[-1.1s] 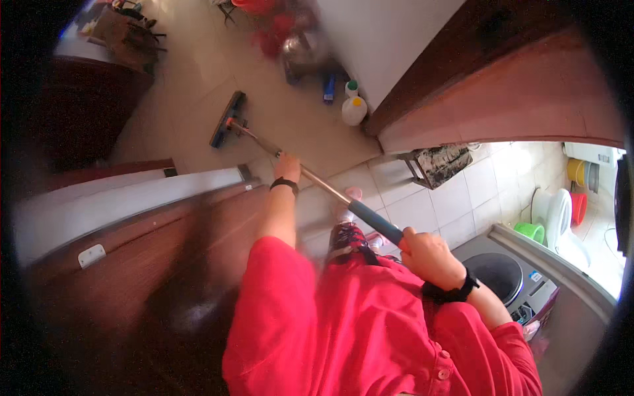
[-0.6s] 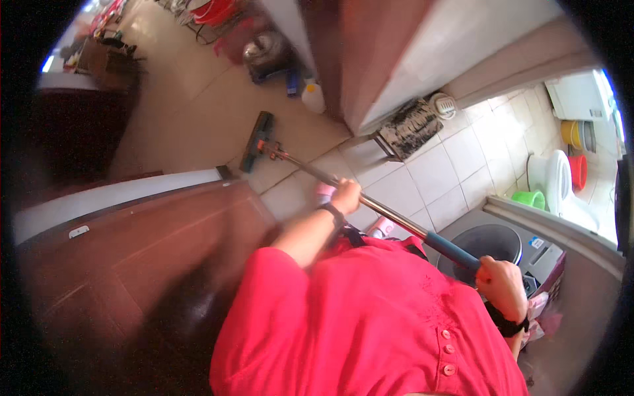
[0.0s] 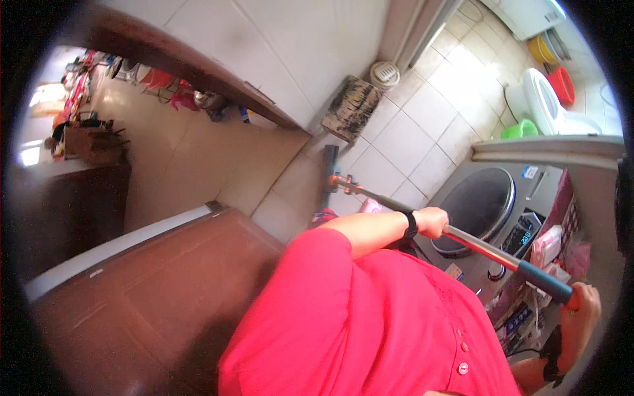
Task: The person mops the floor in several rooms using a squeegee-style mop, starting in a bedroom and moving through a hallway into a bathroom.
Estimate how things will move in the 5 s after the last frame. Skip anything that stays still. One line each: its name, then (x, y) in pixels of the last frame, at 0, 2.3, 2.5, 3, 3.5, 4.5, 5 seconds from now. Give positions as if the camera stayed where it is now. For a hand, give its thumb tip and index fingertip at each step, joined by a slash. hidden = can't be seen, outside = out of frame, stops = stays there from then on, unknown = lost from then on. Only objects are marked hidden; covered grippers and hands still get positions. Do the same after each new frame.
blue and orange sponge mop: (404, 208) (248, 238) (224, 236) (206, 213) (240, 213) (372, 202) (418, 194)
left hand: (435, 229)/(437, 230) (258, 225)/(265, 232) (240, 218)/(246, 223) (193, 211)/(193, 212) (223, 209)/(222, 210) (373, 196)/(376, 194) (394, 210)/(397, 212)
right hand: (577, 297)/(578, 293) (108, 375)/(111, 372) (91, 339)/(96, 340) (85, 236)/(79, 242) (119, 232)/(110, 236) (299, 274)/(300, 284) (355, 286)/(357, 291)

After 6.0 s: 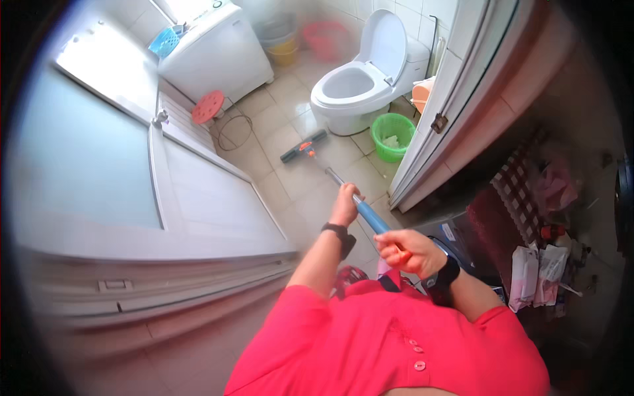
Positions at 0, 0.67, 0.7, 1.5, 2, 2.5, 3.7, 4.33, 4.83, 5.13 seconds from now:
blue and orange sponge mop: (337, 178) (269, 87) (270, 85) (302, 69) (282, 51) (292, 54) (293, 28) (347, 27) (317, 21) (313, 39)
left hand: (362, 197)/(356, 193) (290, 109)/(291, 104) (290, 106)/(290, 100) (312, 83)/(315, 90) (296, 67)/(296, 68) (308, 70)/(308, 71) (298, 53)/(301, 54) (348, 24)/(348, 25) (332, 48)/(332, 48) (318, 63)/(320, 65)
right hand: (380, 235)/(390, 240) (271, 107)/(274, 109) (270, 102)/(273, 104) (327, 73)/(327, 80) (287, 46)/(288, 53) (292, 49)/(298, 51) outside unknown

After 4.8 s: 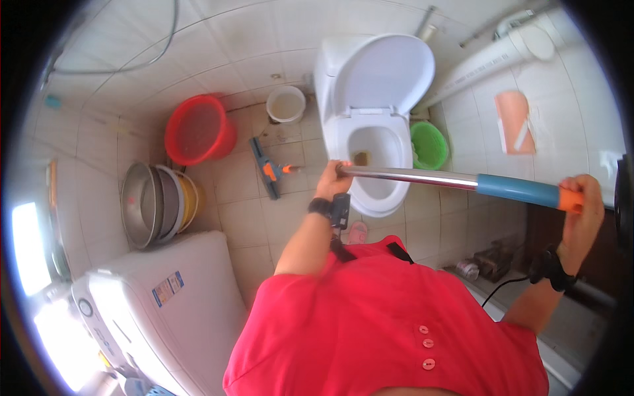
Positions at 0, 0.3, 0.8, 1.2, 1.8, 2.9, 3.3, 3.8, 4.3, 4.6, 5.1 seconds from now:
blue and orange sponge mop: (351, 171) (381, 202) (357, 228) (340, 233) (355, 258) (246, 207) (221, 206) (177, 203) (185, 204) (190, 202) (218, 188)
left hand: (337, 157)/(340, 158) (372, 200)/(369, 197) (327, 218)/(338, 217) (284, 238)/(289, 236) (311, 217)/(315, 216) (59, 93)/(63, 88) unknown
right hand: (582, 177)/(572, 181) (530, 213)/(534, 213) (417, 252)/(421, 250) (351, 250)/(359, 249) (390, 297)/(394, 295) (275, 243)/(281, 233) (255, 239)/(255, 228) (204, 225)/(205, 229) (210, 213)/(210, 223) (212, 207)/(217, 218) (251, 214)/(251, 206)

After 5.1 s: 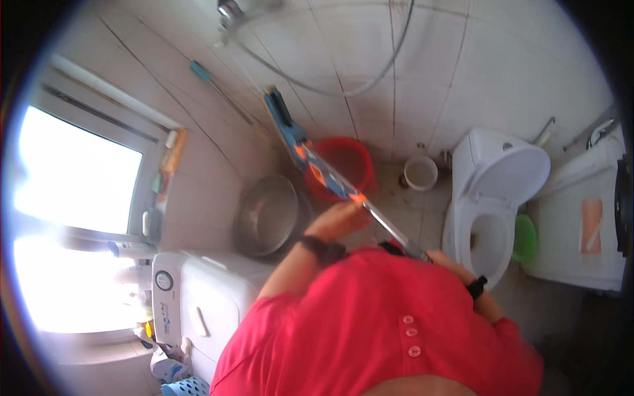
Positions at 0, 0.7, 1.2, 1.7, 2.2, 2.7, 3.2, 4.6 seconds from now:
blue and orange sponge mop: (396, 234) (396, 227) (398, 224) (398, 226) (397, 218) (410, 222) (409, 231) (406, 229)
left hand: (360, 203)/(367, 205) (370, 198)/(374, 200) (372, 193)/(377, 201) (371, 195)/(376, 202) (378, 179)/(379, 182) (395, 184)/(390, 195) (396, 193)/(385, 199) (390, 191)/(381, 198)
right hand: (422, 264)/(418, 258) (421, 263)/(423, 257) (423, 263)/(425, 257) (423, 264)/(428, 260) (424, 252)/(432, 245) (442, 258)/(450, 247) (430, 264)/(433, 259) (432, 261)/(432, 257)

